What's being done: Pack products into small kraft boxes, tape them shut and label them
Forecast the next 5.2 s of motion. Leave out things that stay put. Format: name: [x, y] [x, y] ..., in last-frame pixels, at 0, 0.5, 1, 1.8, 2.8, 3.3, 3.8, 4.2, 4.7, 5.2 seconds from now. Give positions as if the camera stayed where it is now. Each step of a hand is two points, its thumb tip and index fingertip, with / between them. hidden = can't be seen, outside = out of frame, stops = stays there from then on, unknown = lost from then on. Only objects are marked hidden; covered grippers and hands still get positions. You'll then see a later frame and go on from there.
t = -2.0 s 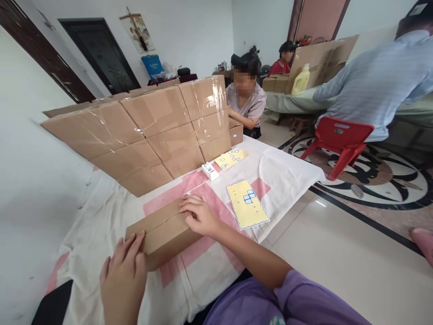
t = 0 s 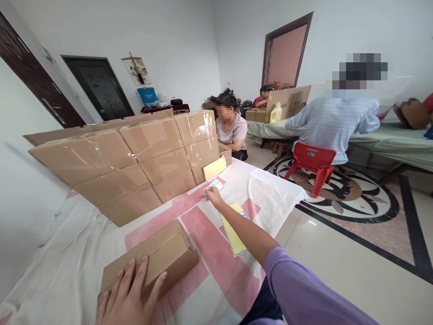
small kraft box: [150, 262] [150, 263] [164, 257] [164, 257] [164, 257] [164, 257] [164, 257] [164, 257] [158, 260] [173, 266]
white tape dispenser: [214, 186] [218, 183] [217, 193] [219, 190] [214, 197] [215, 198] [216, 200] [216, 193] stops
yellow label sheet: [214, 168] [226, 159] [223, 180] stops
strip of clear tape: hidden hidden hidden hidden [204, 192] [201, 193] [195, 197] [183, 188] [187, 205] [196, 237]
left hand: [137, 303]/[158, 274] [160, 285]/[158, 264] [186, 210]/[186, 210] [217, 186]/[212, 195] [209, 192]/[201, 196] [202, 193]/[196, 197] [196, 198]/[190, 200] [182, 182]/[179, 188] [155, 251]/[119, 234] [147, 290]/[159, 265]
right hand: [203, 186]/[203, 187] [206, 185]/[206, 186] [204, 200]/[206, 201] [215, 196]/[214, 194] [221, 198]/[217, 189] [221, 198]/[217, 190] [221, 198]/[216, 190] [208, 188]/[206, 178] [176, 210]/[179, 217] [197, 235]/[204, 239]

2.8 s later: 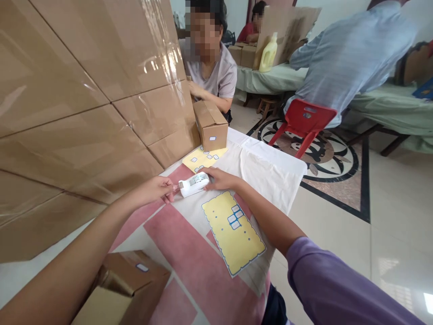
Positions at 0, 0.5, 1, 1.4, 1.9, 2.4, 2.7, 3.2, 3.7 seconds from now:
small kraft box: [122, 293] [122, 293] [122, 293] [122, 293] [109, 317] [145, 292] outside [151, 307] [162, 296]
strip of clear tape: [176, 189] [172, 189] [163, 191] [122, 204] [121, 280] hidden hidden outside outside
left hand: [185, 189]/[172, 194] [173, 190]/[163, 196] [165, 193]/[156, 197] [114, 196]/[111, 209] unknown
right hand: [205, 189]/[197, 177] [204, 189]/[197, 176] [205, 189]/[197, 177] [180, 195]/[174, 171] unknown

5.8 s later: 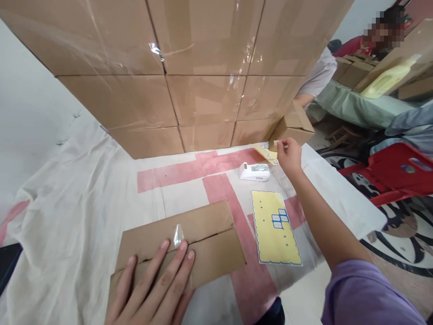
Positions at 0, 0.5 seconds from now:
small label sticker: [276, 143] [242, 209]
left hand: [188, 283]/[193, 253] [181, 274]/[185, 247]
right hand: [278, 142]/[277, 145] [248, 208]/[243, 210]

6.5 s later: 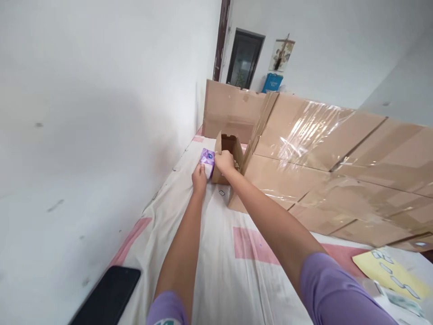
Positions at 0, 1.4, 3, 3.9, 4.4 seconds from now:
small kraft box: [229, 157] hidden outside outside outside
purple tissue pack: [207, 162] outside outside hidden hidden

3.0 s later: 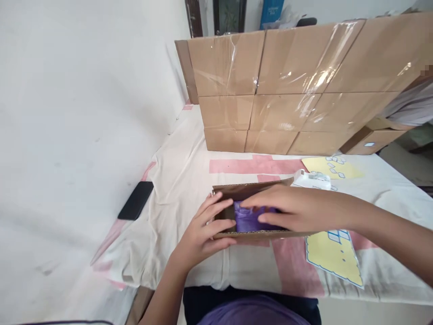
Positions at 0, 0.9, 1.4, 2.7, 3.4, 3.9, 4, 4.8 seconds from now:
purple tissue pack: [256, 218] hidden hidden [246, 212] stops
strip of clear tape: hidden hidden hidden hidden hidden [299, 171] [299, 170] [284, 165]
left hand: [234, 241]/[234, 224] [238, 229]/[244, 208] [251, 239]/[252, 212] [314, 181]/[302, 174] [314, 177]/[306, 172] [296, 173]/[288, 171] [295, 172]/[287, 170] [288, 167]/[274, 167]
right hand: [268, 221]/[261, 213] [299, 235]/[283, 212] [309, 177]/[311, 178] [312, 173]/[309, 176] [312, 184]/[311, 169] [313, 185]/[311, 176] stops

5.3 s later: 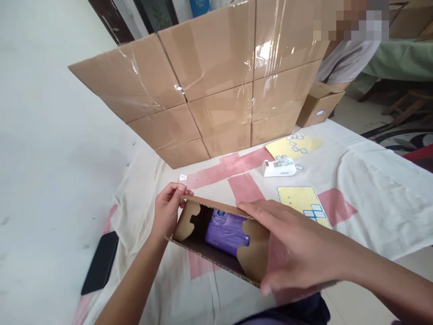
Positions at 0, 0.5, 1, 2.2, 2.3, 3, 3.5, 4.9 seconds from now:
small kraft box: [220, 239] [215, 237] [219, 232] [217, 231] [217, 232] [214, 237] [209, 239] [203, 241]
strip of clear tape: [183, 180] [159, 211] [190, 237] [213, 247] [214, 247] [208, 256] [205, 250] [204, 253]
left hand: [183, 185]/[183, 192] [153, 223]/[159, 227] [180, 264]/[186, 272] [214, 272]/[221, 264] [215, 271]/[222, 267] [210, 301]/[213, 293] outside [209, 276]/[211, 274]
right hand: [266, 293]/[239, 203] [236, 285]/[219, 253] [221, 249]/[211, 228] [231, 248]/[206, 254] [229, 249]/[205, 249] [225, 253]/[203, 253] [223, 250]/[201, 252] [257, 217]/[246, 209]

